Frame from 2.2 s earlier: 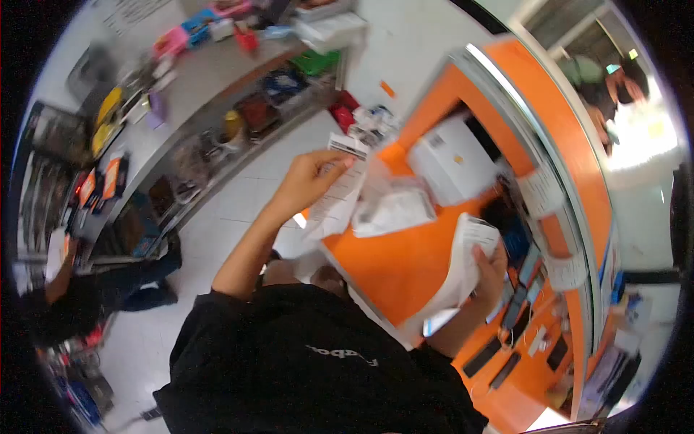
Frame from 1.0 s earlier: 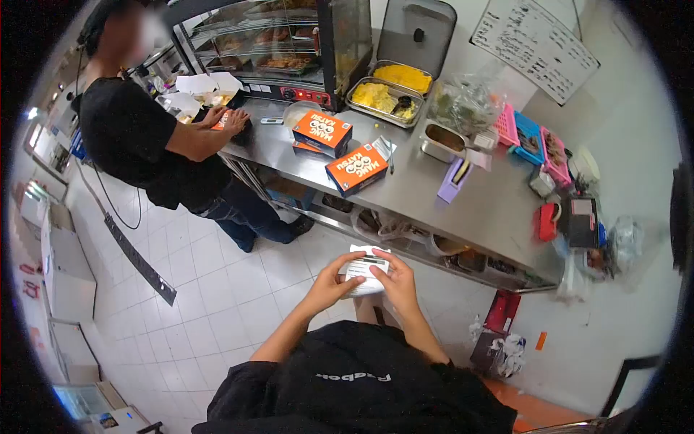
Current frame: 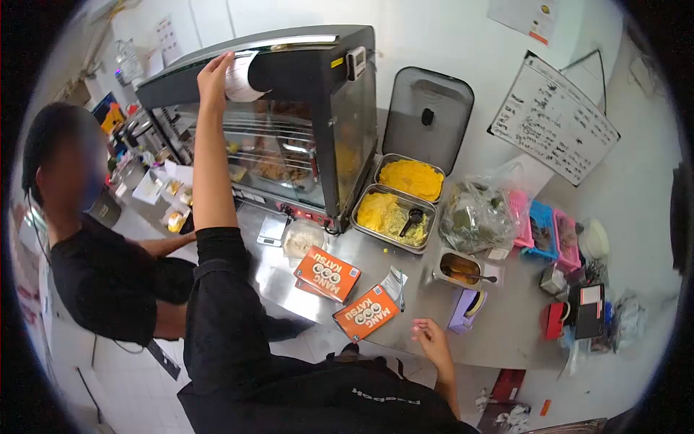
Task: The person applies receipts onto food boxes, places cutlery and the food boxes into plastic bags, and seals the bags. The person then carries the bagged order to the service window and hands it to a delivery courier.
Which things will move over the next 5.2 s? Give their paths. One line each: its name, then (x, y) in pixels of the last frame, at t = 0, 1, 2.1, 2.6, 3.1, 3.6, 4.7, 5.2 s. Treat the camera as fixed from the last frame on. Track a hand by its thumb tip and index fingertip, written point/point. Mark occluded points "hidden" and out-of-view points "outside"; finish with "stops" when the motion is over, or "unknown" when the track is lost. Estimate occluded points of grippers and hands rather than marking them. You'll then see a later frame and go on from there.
short white receipt: (394, 284) (394, 284) (394, 284) (394, 284) (394, 284) (394, 284) (427, 332) (554, 310)
stack of orange Mang Katsu boxes: (327, 275) (331, 272) (327, 264) (354, 301) (447, 374) (533, 324) (541, 305) (541, 305)
left hand: (230, 55)/(231, 55) (322, 247)/(305, 231) (309, 270)/(314, 276) (340, 298)/(345, 301) (444, 366)/(439, 334) (536, 318)/(521, 310) (446, 331)/(444, 313) (553, 320)/(556, 307)
right hand: (416, 328)/(414, 323) (352, 322)/(363, 304) (322, 231)/(322, 239) (369, 282)/(357, 291) (470, 371)/(454, 366) (557, 328)/(544, 321) (446, 334)/(440, 335) (579, 303)/(582, 299)

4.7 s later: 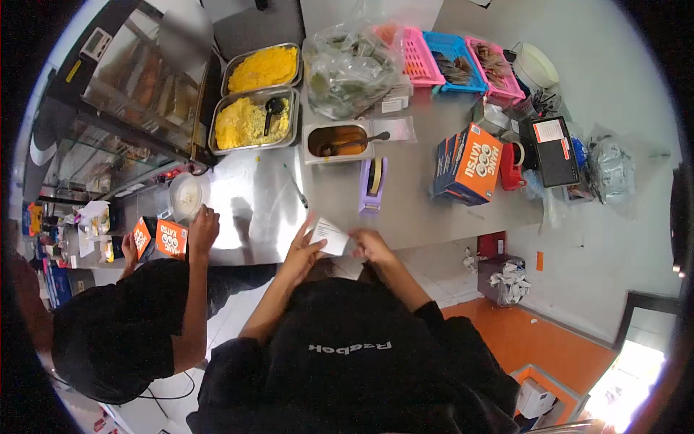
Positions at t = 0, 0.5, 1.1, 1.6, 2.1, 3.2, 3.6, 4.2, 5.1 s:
short white receipt: (331, 238) (462, 169) (465, 163) (465, 161) (473, 161) (482, 150) stops
clear plastic carrier bag: hidden hidden hidden hidden hidden (563, 210) (562, 222) (568, 231) (616, 307)
left hand: (325, 241)/(320, 218) (483, 187)/(483, 167) (486, 181)/(494, 157) (481, 183)/(486, 158) (486, 184)/(482, 154) (572, 220)/(578, 207) (561, 228)/(562, 219) (566, 244)/(573, 224) (553, 235)/(553, 229)
right hand: (355, 231)/(351, 233) (519, 157)/(527, 149) (498, 143)/(513, 126) (493, 140)/(501, 128) (509, 141)/(508, 142) (566, 214)/(563, 220) (561, 226)/(559, 225) (572, 232)/(568, 235) (617, 344)/(620, 336)

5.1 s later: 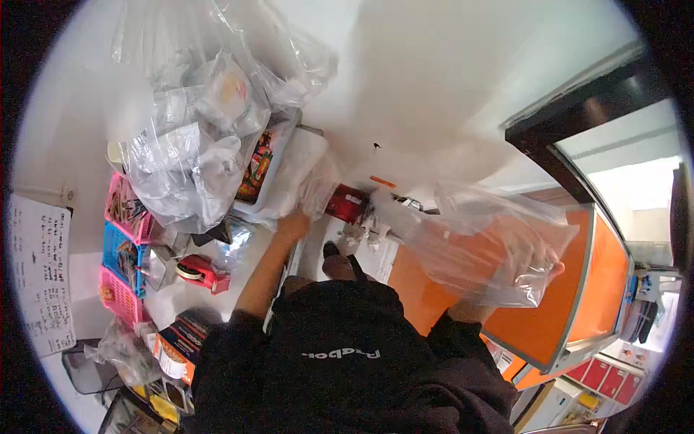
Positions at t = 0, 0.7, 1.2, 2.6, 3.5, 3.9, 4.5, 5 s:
clear plastic carrier bag: (483, 244) (328, 204) (282, 351) (255, 386) (242, 324) (257, 286) (260, 252) (244, 235)
clear bag of black cutlery: hidden hidden hidden hidden hidden (294, 72) (284, 95) (276, 87)
left hand: (315, 223)/(312, 209) (254, 234)/(265, 221) (202, 307)/(238, 306) (256, 411)/(246, 408) (216, 345)/(203, 334) (241, 280)/(243, 252) (235, 208)/(215, 182) (189, 172)/(174, 157)
right hand: (559, 271)/(550, 266) (526, 229)/(502, 237) (468, 346)/(443, 350) (236, 347)/(239, 343) (220, 357)/(228, 356) (256, 63)/(263, 52) (240, 77)/(246, 69) (267, 100)/(263, 71)

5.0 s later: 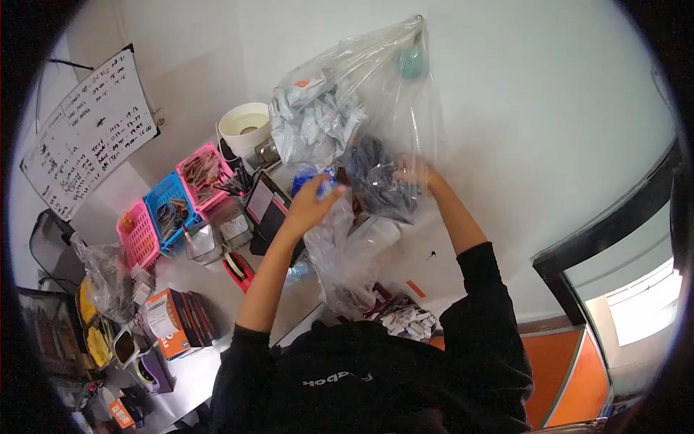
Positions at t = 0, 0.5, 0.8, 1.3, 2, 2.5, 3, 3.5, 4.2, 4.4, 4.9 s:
clear plastic carrier bag: (338, 260) (338, 281) (321, 289) (316, 298) (305, 304) (264, 346) (248, 337) (239, 336) (237, 339) (231, 340) (229, 333)
bunch of wrapped black spoons: (388, 177) (396, 197) (415, 192) (432, 166) (494, 85) (230, 266) (220, 265) (181, 274) stops
clear bag of black cutlery: (388, 174) (401, 187) (423, 189) (426, 196) (417, 200) stops
left hand: (342, 191)/(325, 173) (350, 247)/(340, 232) (318, 271)/(308, 253) (316, 284)/(307, 268) (297, 303)/(279, 282) (246, 357)/(244, 354) (200, 339)/(215, 338) (188, 333)/(201, 328) (205, 351)/(212, 351) (190, 348)/(209, 343) (185, 340)/(197, 326)
right hand: (394, 181)/(397, 158) (395, 204)/(396, 188) (424, 191)/(427, 170) (453, 166)/(458, 147) (523, 104)/(527, 96) (249, 264)/(257, 237) (235, 233)/(245, 233) (242, 197)/(236, 206) (237, 252)/(229, 248) (238, 245)/(230, 239) (223, 284)/(227, 277)

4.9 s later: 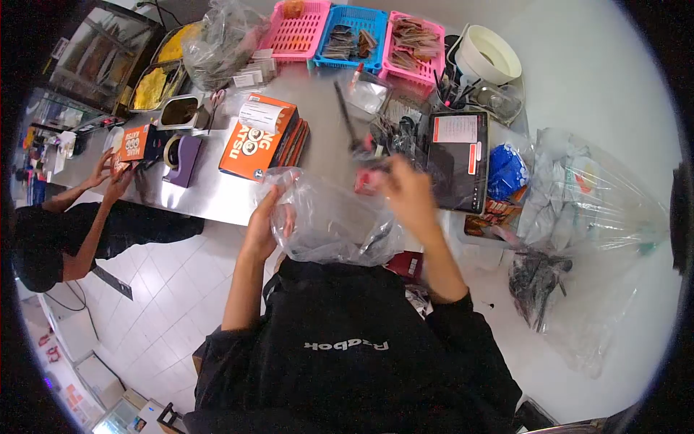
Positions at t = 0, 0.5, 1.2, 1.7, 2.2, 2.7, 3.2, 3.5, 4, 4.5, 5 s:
clear plastic carrier bag: (329, 220) (315, 215) (310, 219) (304, 222) (312, 222) (316, 223) (316, 223) (319, 223) (310, 225) (305, 229) (315, 223)
left hand: (273, 184)/(298, 178) (254, 182)/(278, 172) (266, 202)/(276, 189) (266, 190)/(284, 181) (262, 196)/(279, 187) (270, 193)/(288, 184) (260, 195)/(277, 184) (266, 194)/(283, 183) (265, 193)/(283, 181) (266, 196)/(281, 185) (255, 210)/(272, 189)
right hand: (380, 178)/(388, 174) (342, 240)/(341, 236) (392, 183)/(398, 174) (338, 216)/(338, 205) (407, 132)/(418, 129) (383, 172)/(389, 170) (420, 131)/(427, 132) (464, 121)/(464, 119) (337, 201)/(339, 191) (320, 236)/(319, 227) (309, 242)/(302, 231)

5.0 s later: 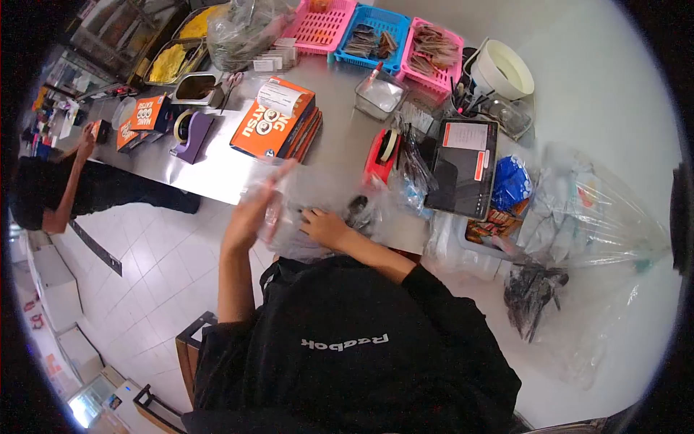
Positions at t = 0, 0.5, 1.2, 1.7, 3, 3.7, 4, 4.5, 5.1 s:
clear plastic carrier bag: (320, 209) (306, 210) (327, 205) (349, 214) (357, 238) (351, 230) (320, 215) (303, 200) (301, 204)
bunch of wrapped black spoons: (415, 161) (417, 146) (459, 170) (609, 358) (643, 302) (540, 315) stops
left hand: (266, 182)/(284, 167) (234, 185)/(245, 174) (271, 173)/(282, 164) (310, 173)/(321, 166) (338, 202)/(349, 193) (315, 190)/(331, 183) (244, 181)/(268, 162) (229, 187)/(219, 181) (244, 174)/(246, 176)
right hand: (309, 230)/(304, 219) (412, 156)/(427, 128) (452, 167)/(456, 155) (617, 347)/(624, 351) (643, 304)/(645, 298) (611, 328)/(612, 313) (325, 225)/(324, 214) (350, 202)/(346, 196) (340, 215)/(359, 201)

